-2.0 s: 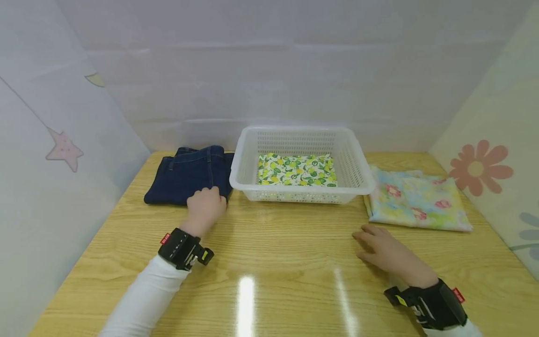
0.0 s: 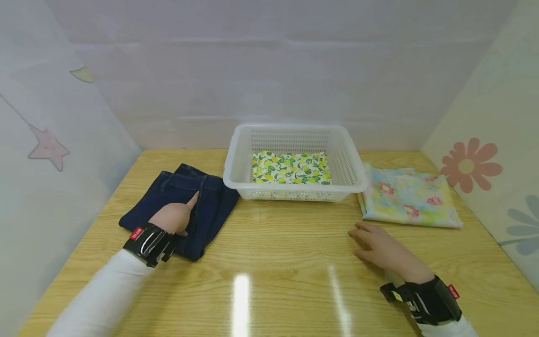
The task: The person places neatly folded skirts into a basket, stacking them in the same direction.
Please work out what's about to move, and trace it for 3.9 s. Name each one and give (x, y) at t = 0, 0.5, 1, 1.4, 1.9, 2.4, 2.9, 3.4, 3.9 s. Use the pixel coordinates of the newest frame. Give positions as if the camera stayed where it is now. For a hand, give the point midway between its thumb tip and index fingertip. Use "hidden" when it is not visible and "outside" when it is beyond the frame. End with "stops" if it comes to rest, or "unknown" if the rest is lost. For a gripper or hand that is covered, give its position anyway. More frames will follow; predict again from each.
dark blue folded denim skirt: (181, 210) (181, 226) (197, 238) (213, 246) (235, 251) (254, 254) (271, 254) (293, 252) (301, 253)
left hand: (196, 214) (196, 231) (214, 245) (231, 251) (255, 255) (277, 257) (297, 256) (324, 257) (331, 259)

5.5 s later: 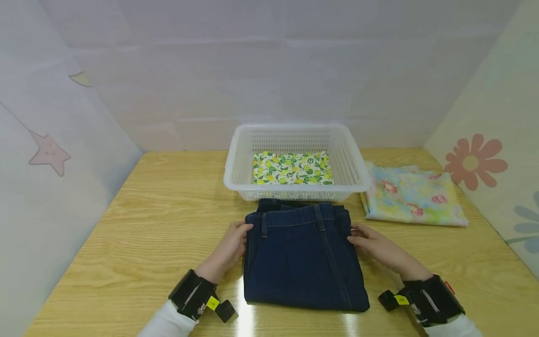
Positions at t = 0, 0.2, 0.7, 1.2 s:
left hand: (257, 224) (268, 230) (276, 234) (276, 235)
right hand: (356, 231) (353, 232) (349, 236) (347, 237)

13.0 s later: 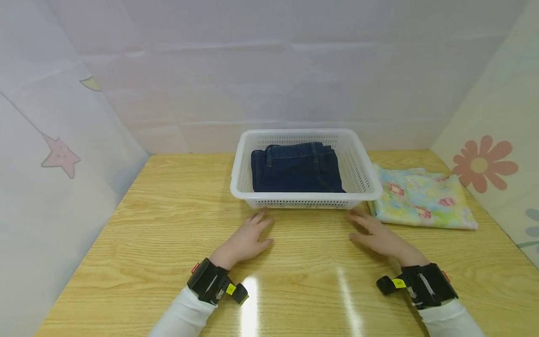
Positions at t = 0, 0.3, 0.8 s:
right hand: (352, 227) (367, 220) (388, 198)

